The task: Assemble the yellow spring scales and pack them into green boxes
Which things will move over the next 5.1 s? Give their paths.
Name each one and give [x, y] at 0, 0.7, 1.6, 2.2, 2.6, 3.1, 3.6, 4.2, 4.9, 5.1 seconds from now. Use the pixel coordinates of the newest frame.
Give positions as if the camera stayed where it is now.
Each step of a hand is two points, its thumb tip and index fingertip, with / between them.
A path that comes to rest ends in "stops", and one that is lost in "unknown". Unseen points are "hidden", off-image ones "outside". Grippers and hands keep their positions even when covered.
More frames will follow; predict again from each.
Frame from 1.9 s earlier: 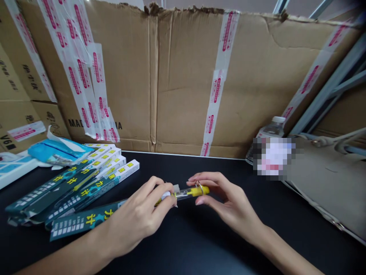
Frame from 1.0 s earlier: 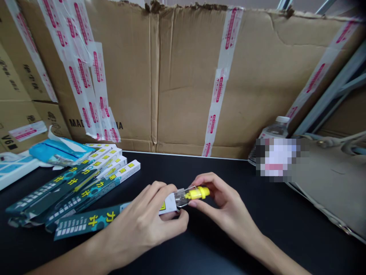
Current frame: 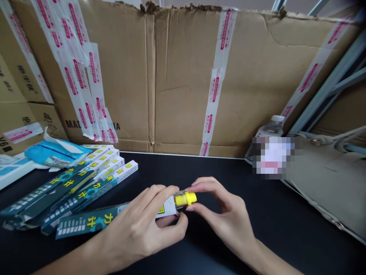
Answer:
yellow spring scale: [185, 199] [184, 206] [186, 204] [183, 205] [183, 205] [182, 205] hidden hidden hidden hidden
long green and white box: [117, 217] [120, 216] [121, 212] [122, 212] [124, 212] [125, 212] [161, 183] [178, 171] [171, 183] [170, 184]
left hand: [167, 208]/[183, 216] [168, 215]/[187, 221] [176, 212]/[186, 202] [184, 213]/[176, 196] [183, 215]/[176, 197] [184, 216]/[179, 196] [161, 180]/[156, 162] [147, 162]/[156, 162] [157, 172]/[157, 169] [163, 183]/[162, 177]
right hand: [189, 206]/[192, 195] [185, 212]/[185, 198] [188, 203]/[181, 203] [186, 208]/[184, 204] [185, 201]/[181, 204] [182, 204]/[184, 201] [194, 180]/[190, 184] [207, 164]/[207, 177] [206, 173]/[210, 158] [208, 171]/[209, 156]

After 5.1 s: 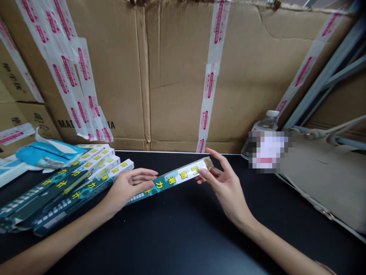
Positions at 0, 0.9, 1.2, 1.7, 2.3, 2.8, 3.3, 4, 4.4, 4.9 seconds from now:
long green and white box: [165, 182] [161, 178] [162, 180] [168, 186] [168, 193] [155, 182] [93, 188] [164, 177] [173, 180] [174, 180]
long green and white box: [85, 195] [85, 195] [85, 195] [85, 195] [85, 195] [85, 195] [123, 196] [163, 198] [171, 196] [183, 192]
long green and white box: [72, 193] [72, 193] [72, 193] [72, 193] [72, 193] [72, 193] [62, 196] [151, 177] [159, 174] [159, 174]
long green and white box: [47, 183] [47, 183] [47, 183] [47, 183] [47, 183] hidden hidden [138, 177] [146, 176] [145, 177]
left hand: [157, 181]/[157, 174] [155, 175]/[154, 177] [157, 178]/[156, 180] [161, 201]/[166, 182] [160, 205]/[169, 192] [96, 165]/[97, 154] [76, 175]/[84, 158] [156, 162]/[149, 148] [167, 162]/[158, 147] [173, 165]/[166, 153]
right hand: [202, 168]/[204, 153] [204, 166]/[199, 156] [200, 170]/[196, 160] [193, 173]/[193, 168] [184, 186]/[179, 174] [179, 175]/[178, 166] [131, 166]/[128, 157] [166, 161]/[159, 149] [176, 162]/[172, 155] [170, 185]/[176, 159]

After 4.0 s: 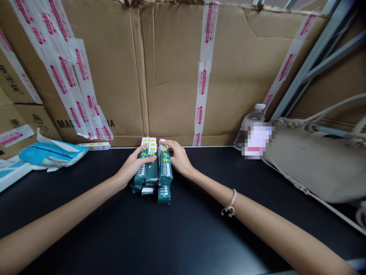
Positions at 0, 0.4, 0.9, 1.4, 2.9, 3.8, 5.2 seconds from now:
long green and white box: [165, 170] [173, 170] [174, 171] [172, 174] [169, 173] [170, 175] [171, 176]
long green and white box: [165, 186] [172, 182] [181, 178] [185, 170] [178, 169] [178, 171] [180, 171]
long green and white box: [152, 170] [160, 166] stops
long green and white box: [141, 170] [149, 168] [148, 169] [130, 164] [127, 168] [129, 168] [127, 165]
left hand: [157, 155]/[149, 144] [166, 155]/[157, 142] [172, 157]/[165, 147] [148, 160]/[142, 146] [132, 161]/[132, 154] [136, 168]/[128, 155] [125, 159]/[130, 153]
right hand: [165, 155]/[159, 144] [175, 154]/[171, 149] [170, 174]/[175, 152] [181, 175]/[182, 157] [167, 181]/[172, 164] [170, 186]/[173, 168] [173, 186]/[174, 168]

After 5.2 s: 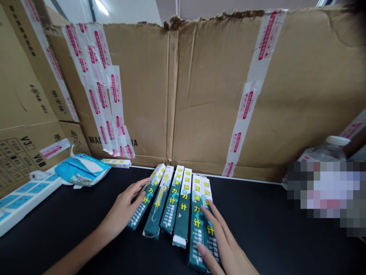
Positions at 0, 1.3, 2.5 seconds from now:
long green and white box: [197, 220] [196, 219] [191, 211]
long green and white box: [210, 218] [209, 219] [204, 213]
long green and white box: [160, 201] [155, 191] [161, 193]
long green and white box: [147, 196] [139, 189] [151, 191]
left hand: [146, 191]/[151, 180] [138, 216]/[156, 199] [168, 248]/[168, 199]
right hand: [202, 242]/[202, 209] [200, 240]/[198, 208] [194, 260]/[193, 207]

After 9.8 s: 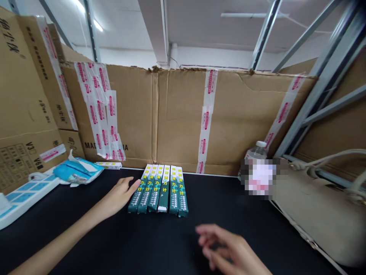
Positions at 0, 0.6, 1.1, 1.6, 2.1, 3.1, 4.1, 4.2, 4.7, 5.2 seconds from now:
long green and white box: [174, 189] [170, 199] [171, 189] [169, 189] [173, 171] [171, 181] stops
long green and white box: [182, 191] [176, 206] [169, 197] [169, 198] [173, 177] [171, 193] [163, 193] stops
long green and white box: [164, 189] [162, 194] [172, 183] [169, 182] [173, 166] [172, 173] stops
long green and white box: [156, 188] [156, 189] [174, 177] [170, 176] [172, 162] [172, 168] stops
long green and white box: [147, 188] [152, 185] [173, 172] [170, 171] hidden hidden hidden hidden hidden hidden
long green and white box: [139, 189] [147, 182] [172, 168] [170, 167] hidden hidden hidden hidden hidden hidden
left hand: [138, 180]/[136, 178] [155, 182]/[155, 177] [170, 171]/[171, 165] [151, 203]/[146, 174] [157, 179]/[153, 159] [149, 193]/[152, 178] [148, 188]/[149, 188] [148, 187]/[149, 188] [148, 186]/[148, 187] [147, 184]/[147, 189]
right hand: [204, 250]/[191, 234] [165, 240]/[169, 218] [165, 218]/[154, 199] [186, 202]/[192, 179] [191, 179]/[195, 165] [189, 199]/[191, 184] [193, 194]/[192, 188] [193, 193]/[193, 186] [196, 191]/[194, 183] [191, 195]/[198, 194]

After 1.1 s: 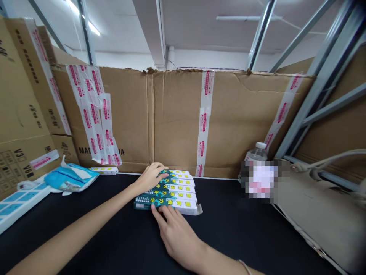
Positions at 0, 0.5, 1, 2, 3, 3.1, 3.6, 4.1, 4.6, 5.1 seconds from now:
long green and white box: [169, 196] [167, 195] [171, 176] [169, 187] stops
long green and white box: [167, 205] [166, 205] [171, 183] [169, 199] [160, 200] [160, 199] [161, 197] [161, 199] [160, 197] [156, 199]
long green and white box: [170, 189] [167, 188] [171, 171] [169, 178] stops
long green and white box: [172, 183] [167, 181] [170, 167] [170, 172] stops
left hand: [168, 176]/[169, 169] [148, 210]/[143, 180] [154, 185]/[150, 164] [146, 200]/[149, 183] [144, 196]/[146, 195] [144, 195]/[145, 194] [144, 193]/[145, 194] [143, 191]/[143, 196] [142, 193]/[142, 193] [141, 192]/[143, 185]
right hand: [163, 227]/[150, 207] [185, 209]/[191, 183] [190, 184]/[194, 168] [187, 206]/[190, 189] [191, 201]/[191, 194] [192, 200]/[192, 192] [195, 198]/[193, 188] [190, 202]/[197, 200] [195, 195]/[194, 187] [188, 205]/[187, 196]

